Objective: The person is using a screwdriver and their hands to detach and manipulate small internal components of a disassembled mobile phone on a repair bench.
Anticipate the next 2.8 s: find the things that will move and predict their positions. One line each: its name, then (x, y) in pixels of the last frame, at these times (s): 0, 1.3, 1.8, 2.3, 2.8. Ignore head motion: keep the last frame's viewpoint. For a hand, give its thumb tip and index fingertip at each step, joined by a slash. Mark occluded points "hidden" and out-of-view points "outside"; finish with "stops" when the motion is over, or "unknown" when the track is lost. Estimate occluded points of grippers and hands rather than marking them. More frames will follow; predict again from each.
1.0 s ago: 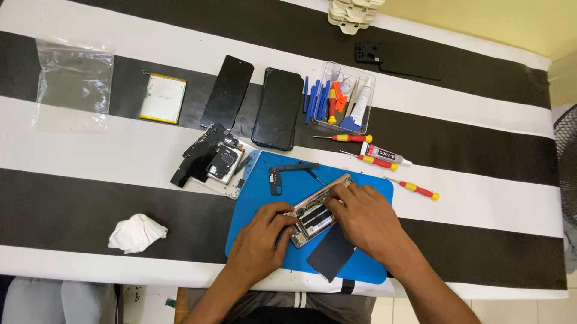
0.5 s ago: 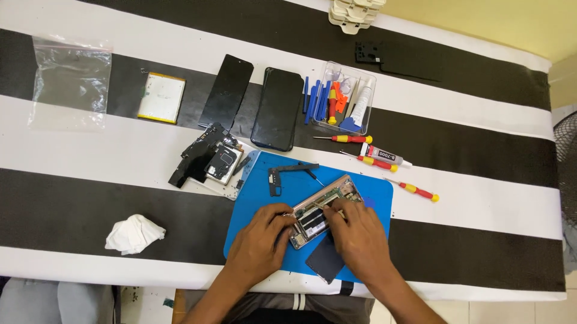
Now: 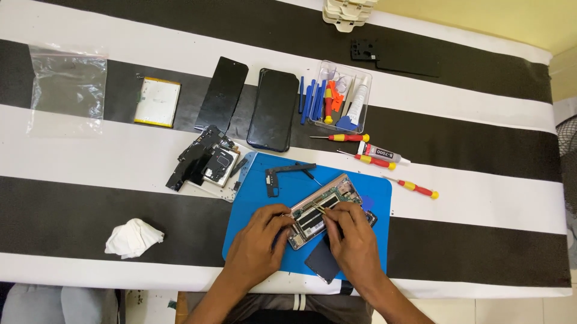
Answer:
thin metal hand tool: (323, 211) (319, 206) (321, 209) (341, 202) (359, 196)
left hand: (288, 230)/(291, 221) (290, 231)/(298, 218) (288, 239)/(299, 224) (294, 240)/(301, 223) (314, 224)/(313, 211)
right hand: (324, 219)/(327, 211) (324, 216)/(325, 206) (323, 219)/(327, 209) (345, 219)/(348, 211) (365, 209)/(364, 197)

